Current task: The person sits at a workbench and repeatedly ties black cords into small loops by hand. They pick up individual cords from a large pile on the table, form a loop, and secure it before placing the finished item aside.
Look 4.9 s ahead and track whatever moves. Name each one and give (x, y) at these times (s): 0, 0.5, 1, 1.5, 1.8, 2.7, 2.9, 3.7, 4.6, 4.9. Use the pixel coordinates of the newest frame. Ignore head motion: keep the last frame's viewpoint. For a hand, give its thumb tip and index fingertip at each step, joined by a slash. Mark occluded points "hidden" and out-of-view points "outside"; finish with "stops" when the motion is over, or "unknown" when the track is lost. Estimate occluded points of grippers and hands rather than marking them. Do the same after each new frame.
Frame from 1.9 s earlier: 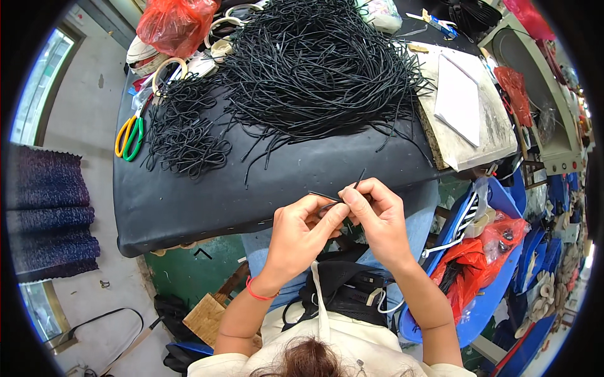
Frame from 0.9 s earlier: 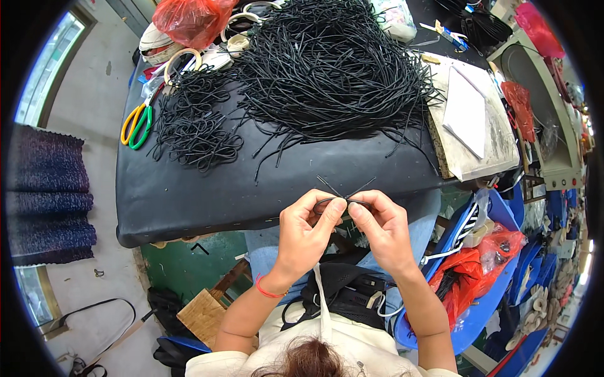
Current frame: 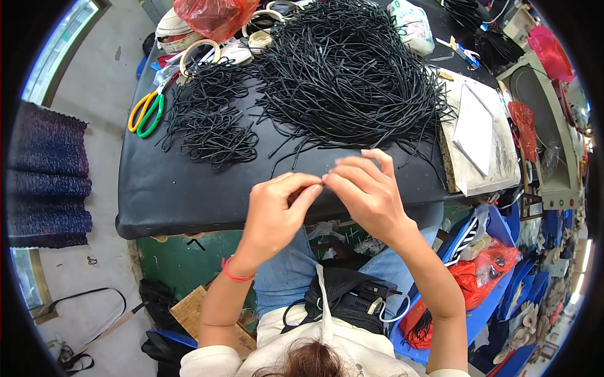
black cord: (323, 183) (314, 180) (314, 182) (319, 186) (342, 197) (331, 203) (334, 218) (352, 221) (339, 203) (338, 188)
left hand: (313, 191)/(313, 178) (315, 190)/(320, 185) (309, 189)/(319, 186) (317, 196)/(322, 195) (332, 214)/(340, 203) (334, 214)/(321, 192) (340, 226)/(330, 195) (347, 233)/(348, 226) (333, 208)/(338, 210) (326, 187)/(342, 184)
right hand: (341, 188)/(332, 177) (335, 192)/(331, 181) (348, 198)/(348, 186) (358, 208)/(353, 196) (359, 197)/(359, 192) (342, 202)/(352, 203) (345, 201)/(348, 202) (355, 183)/(354, 197) (352, 216)/(343, 206) (354, 212)/(350, 203)

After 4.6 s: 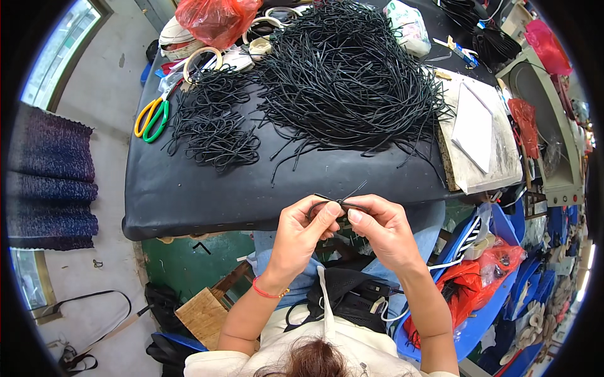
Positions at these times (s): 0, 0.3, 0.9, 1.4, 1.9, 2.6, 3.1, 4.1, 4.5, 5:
black cord: (341, 202) (339, 186) (357, 216) (342, 191) (356, 204) (363, 211) hidden hidden hidden hidden
black cord: hidden hidden hidden hidden hidden hidden hidden (326, 190) (319, 185) (334, 203)
left hand: (335, 206)/(339, 209) (327, 185)/(342, 182) (350, 220)/(361, 220) (336, 196)/(344, 189) (352, 209)/(353, 207) (358, 220)/(361, 212) (236, 149)/(213, 137) (326, 200)/(335, 191) (315, 193)/(326, 191) (328, 209)/(330, 204)
right hand: (353, 214)/(344, 205) (355, 210)/(351, 201) (361, 181)/(350, 205) (379, 183)/(372, 175) (365, 214)/(361, 206) (364, 197)/(366, 203) (417, 158)/(412, 144) (346, 203)/(344, 192) (359, 204)/(359, 194) (374, 210)/(368, 199)

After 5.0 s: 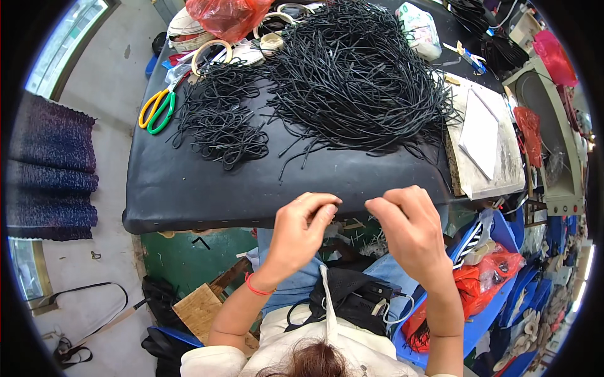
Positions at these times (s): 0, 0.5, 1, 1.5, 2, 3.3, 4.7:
black cord: (342, 204) (344, 197) (353, 204) (359, 217) (360, 223) (356, 215) (364, 223)
left hand: (336, 209)/(337, 204) (337, 208)/(344, 193) (346, 212)/(343, 198) (355, 226)/(351, 209) (357, 233)/(356, 227) (353, 222)/(353, 219) (358, 221)/(366, 225)
right hand: (382, 211)/(378, 201) (361, 225)/(353, 211) (355, 215)/(362, 215) (361, 200)/(363, 200) (364, 206)/(363, 217) (365, 221)/(362, 216) (380, 196)/(369, 200)

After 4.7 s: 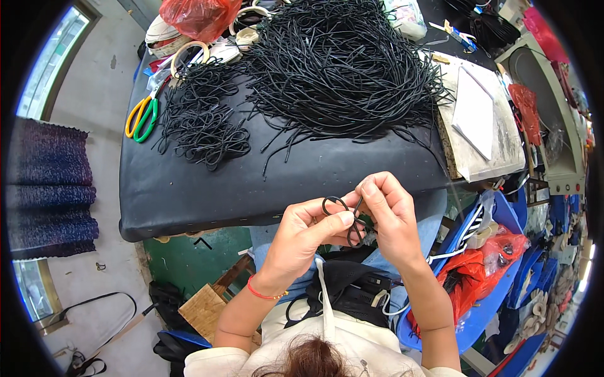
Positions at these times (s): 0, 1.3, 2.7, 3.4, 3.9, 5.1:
black cord: (351, 214) (353, 207) (351, 194) (343, 195) hidden hidden
left hand: (344, 213)/(354, 216) (351, 213)/(351, 213) (342, 206)/(348, 189) (337, 199)/(338, 194) (220, 147)/(203, 135) (289, 169)/(301, 170)
right hand: (366, 185)/(356, 190) (366, 208)/(359, 209) (373, 191)/(361, 190) (350, 203)/(344, 196) (389, 135)/(379, 122) (342, 189)/(341, 176)

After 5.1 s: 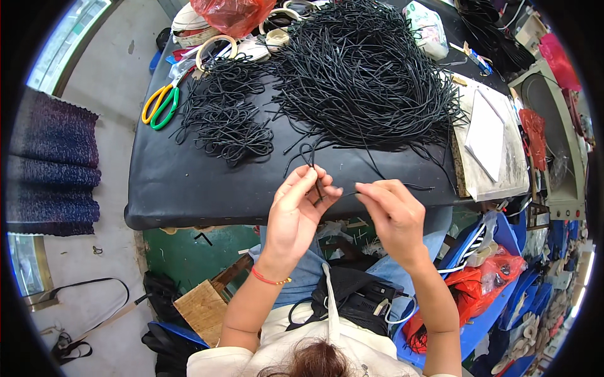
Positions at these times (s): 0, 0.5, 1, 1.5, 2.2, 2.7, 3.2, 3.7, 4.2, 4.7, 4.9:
black cord: (314, 170) (345, 189) (354, 196) (360, 194) (368, 214) (375, 212) (371, 207) (372, 204) (364, 191) (377, 217) (378, 219)
left hand: (313, 173)/(324, 175) (339, 197)/(343, 197) (347, 203)/(354, 190) (351, 200)/(353, 189) (365, 223)/(364, 216) (369, 227)/(371, 216) (369, 216)/(371, 215) (368, 211)/(368, 209) (359, 189)/(368, 187) (375, 216)/(381, 221) (374, 215)/(380, 221)
right hand: (362, 198)/(362, 185) (377, 206)/(374, 194) (367, 211)/(363, 201) (363, 207)/(364, 207) (369, 193)/(370, 198) (386, 181)/(384, 195) (388, 187)/(375, 204) (382, 202)/(377, 206) (368, 214)/(364, 204) (391, 196)/(378, 202) (392, 190)/(377, 202)

